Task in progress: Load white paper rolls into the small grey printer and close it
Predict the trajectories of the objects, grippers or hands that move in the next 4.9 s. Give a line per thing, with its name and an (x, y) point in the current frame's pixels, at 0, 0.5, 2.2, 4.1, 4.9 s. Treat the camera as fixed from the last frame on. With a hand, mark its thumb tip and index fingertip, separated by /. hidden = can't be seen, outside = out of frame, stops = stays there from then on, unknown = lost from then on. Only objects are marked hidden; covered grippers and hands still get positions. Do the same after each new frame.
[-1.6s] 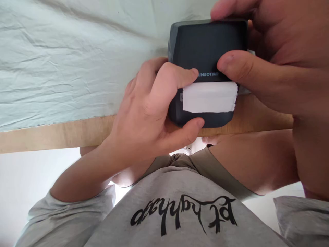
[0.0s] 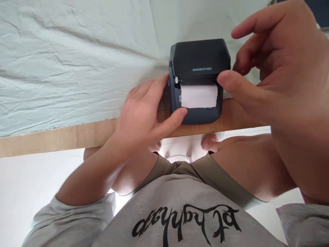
white paper roll with wide black core: (199, 96) (199, 96) (270, 63) (248, 55) hidden
white paper roll with narrow core: hidden hidden hidden (211, 60) (194, 76)
left hand: (180, 107)/(174, 79) (180, 108)/(173, 78) (180, 108)/(177, 78) (182, 109)/(176, 78) (184, 116)/(183, 72)

